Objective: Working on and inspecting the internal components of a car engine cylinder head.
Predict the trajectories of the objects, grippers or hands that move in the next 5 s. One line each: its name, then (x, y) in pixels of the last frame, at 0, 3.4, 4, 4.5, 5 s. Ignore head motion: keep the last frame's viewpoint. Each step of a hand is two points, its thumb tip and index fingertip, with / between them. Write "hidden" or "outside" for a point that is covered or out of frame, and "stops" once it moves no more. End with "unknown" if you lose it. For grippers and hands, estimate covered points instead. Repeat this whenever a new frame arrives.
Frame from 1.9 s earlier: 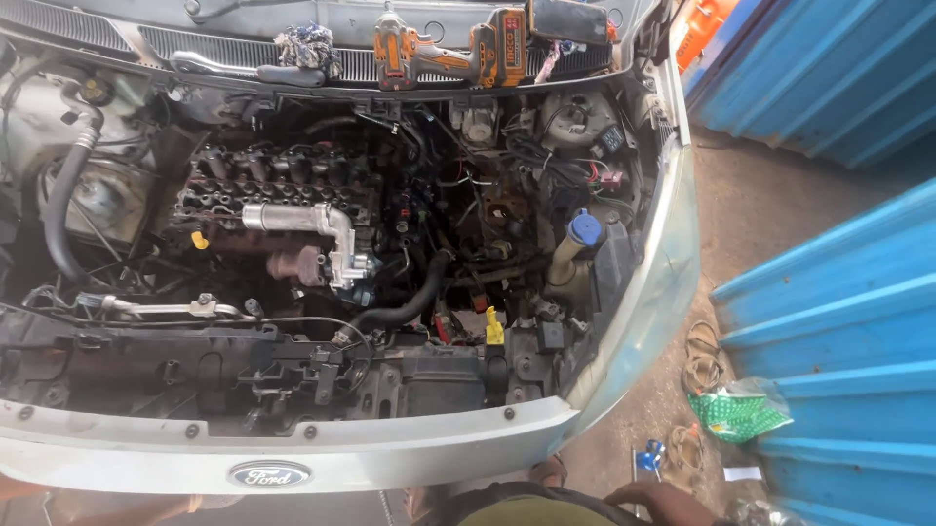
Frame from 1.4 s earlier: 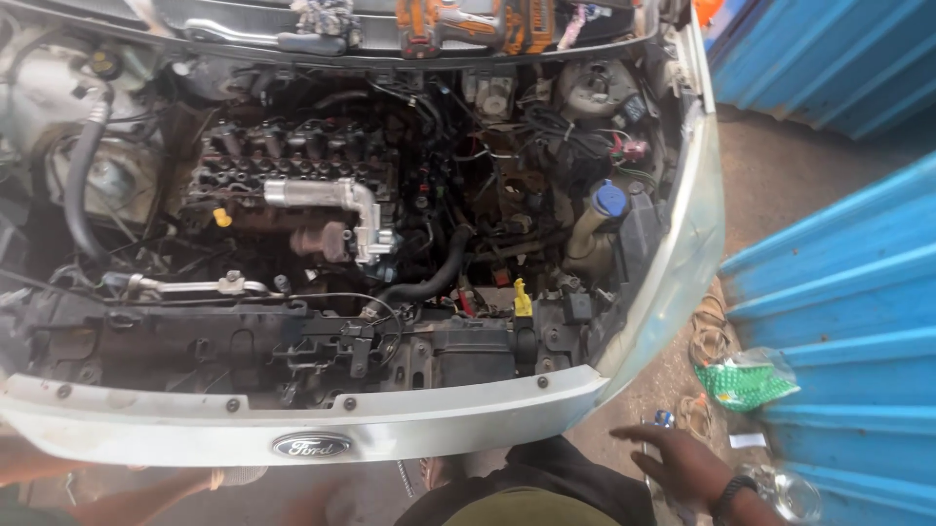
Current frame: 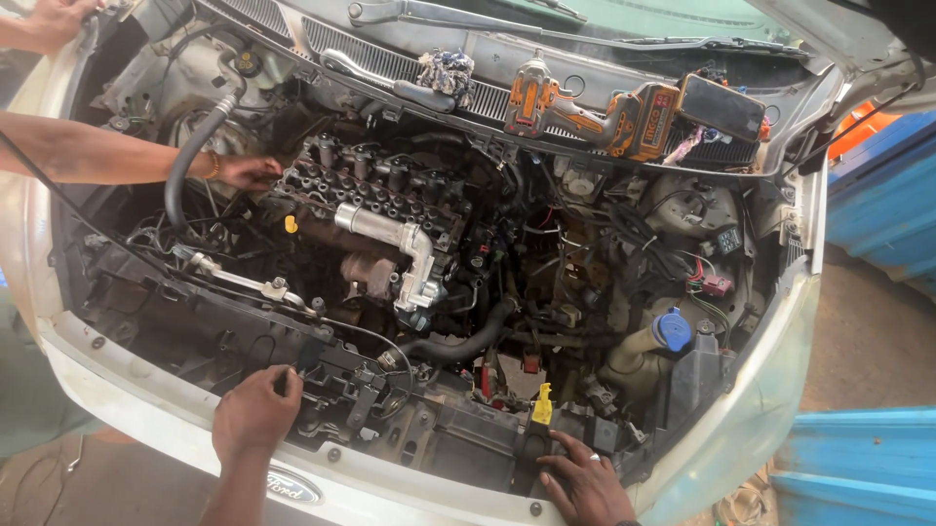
large open-ended spanner: hidden hidden (584, 485) (578, 524) outside
bunch of long socket wrenches and a combination spanner: hidden (727, 386) (562, 451) (525, 504) (479, 512)
right hand: (544, 476)/(542, 462) (742, 444)/(737, 387) outside/(590, 465) outside/(574, 519) outside

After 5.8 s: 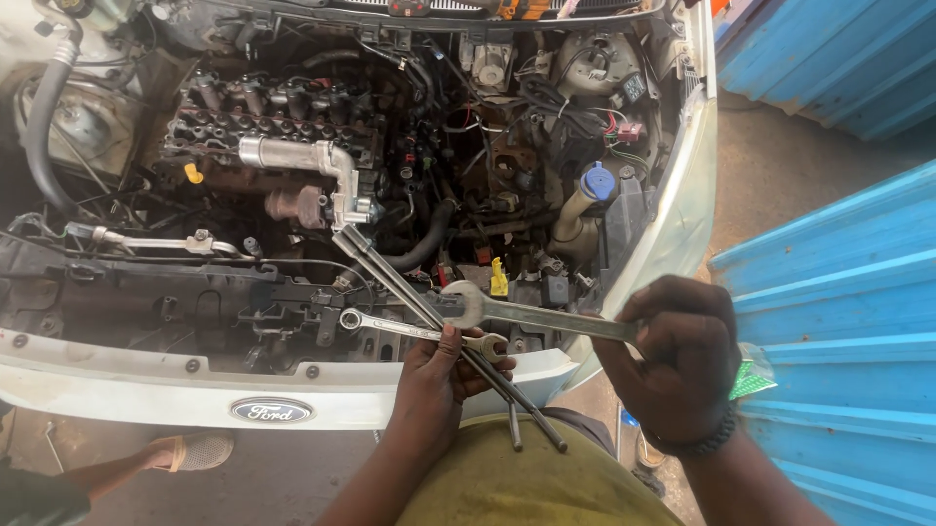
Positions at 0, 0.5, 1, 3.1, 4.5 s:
large open-ended spanner: (553, 319) (514, 277) (572, 261) (487, 219) hidden
bunch of long socket wrenches and a combination spanner: (442, 329) (438, 324) (356, 290) (189, 10) (189, 10)
left hand: (447, 322)/(482, 338) (444, 317)/(474, 332) (373, 285)/(404, 301) (264, 53)/(268, 45) (298, 142)/(300, 143)
right hand: (591, 319)/(649, 328) (550, 278)/(602, 260) (575, 291)/(574, 267) (477, 231)/(480, 231) (409, 135)/(399, 131)

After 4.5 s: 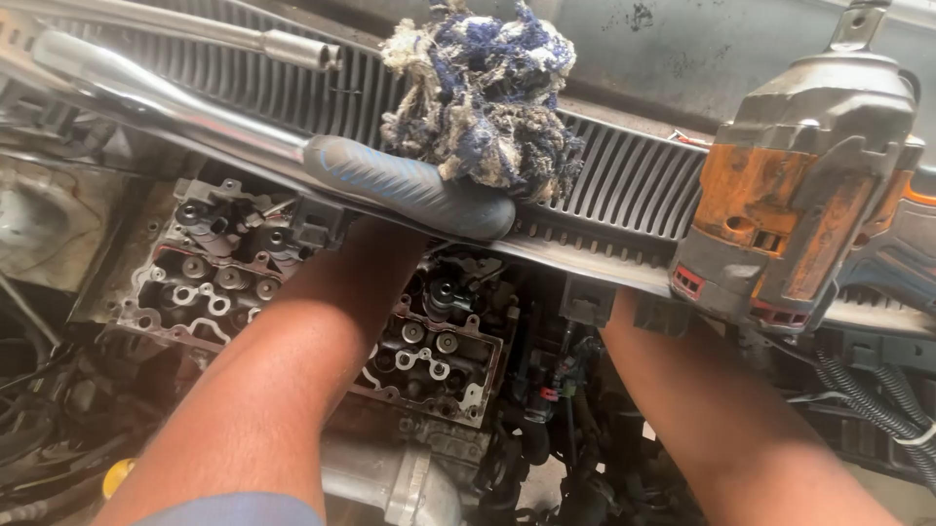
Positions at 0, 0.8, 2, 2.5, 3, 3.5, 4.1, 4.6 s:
left hand: (383, 240)/(384, 235) (371, 309)/(374, 295) (347, 272)/(349, 233) (232, 279)/(149, 238) (203, 313)/(168, 286) (224, 311)/(207, 286) (229, 318)/(214, 292) (215, 322)/(201, 296)
right hand: (549, 242)/(534, 232) (577, 315)/(567, 302) (553, 318)/(546, 299) (498, 258)/(491, 236) (462, 216)/(456, 192) (451, 208)/(441, 178) (417, 209)/(396, 176) (401, 231)/(400, 193)

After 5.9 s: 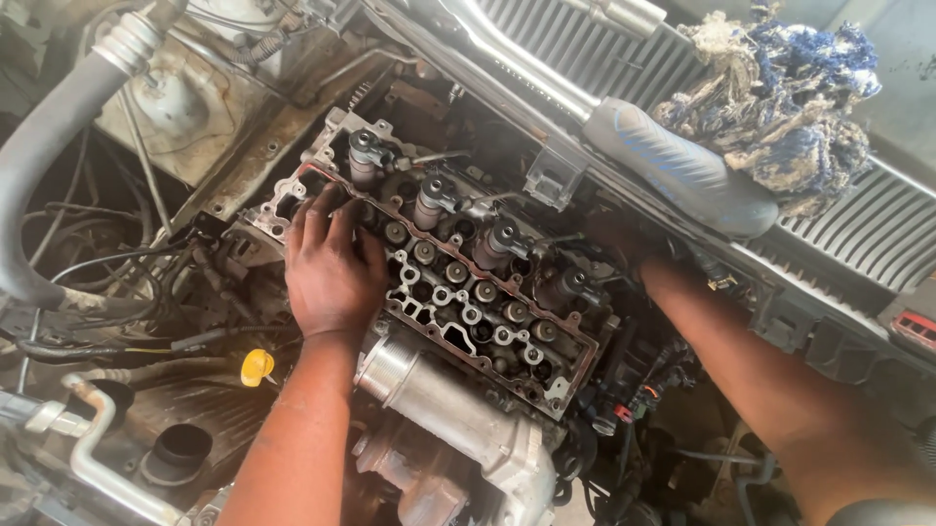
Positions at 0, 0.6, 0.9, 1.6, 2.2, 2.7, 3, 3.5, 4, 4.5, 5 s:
large open-ended spanner: hidden hidden hidden hidden hidden hidden hidden hidden (619, 290) outside outside
right hand: (587, 228)/(580, 223) (605, 215)/(608, 202) (611, 215)/(617, 195) (617, 229)/(624, 192) (618, 252)/(618, 211) (588, 224)/(610, 187) (590, 213)/(590, 210) (596, 195)/(596, 188) (609, 300)/(602, 253) outside/(641, 407) (720, 495)/(615, 424)

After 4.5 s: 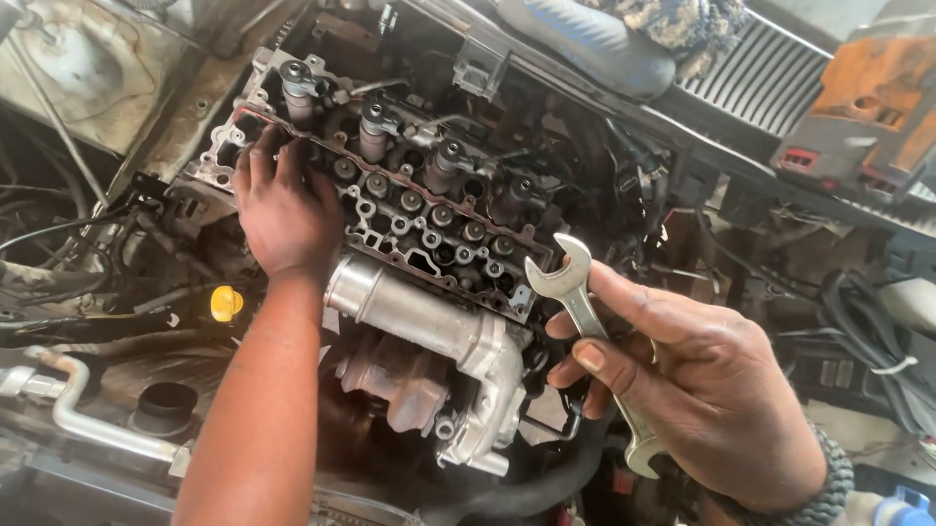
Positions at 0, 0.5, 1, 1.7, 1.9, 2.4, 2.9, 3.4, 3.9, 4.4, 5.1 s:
large open-ended spanner: (604, 351) (623, 360) (557, 121) hidden hidden hidden hidden hidden hidden hidden hidden
right hand: (596, 356)/(581, 259) (645, 310)/(561, 279) (548, 94)/(553, 102) (552, 106)/(546, 93) (553, 110)/(554, 89) (547, 111)/(561, 86) (539, 107)/(548, 94) (547, 111)/(550, 97) (534, 102)/(525, 97) (568, 75)/(542, 69) (576, 115)/(554, 108)

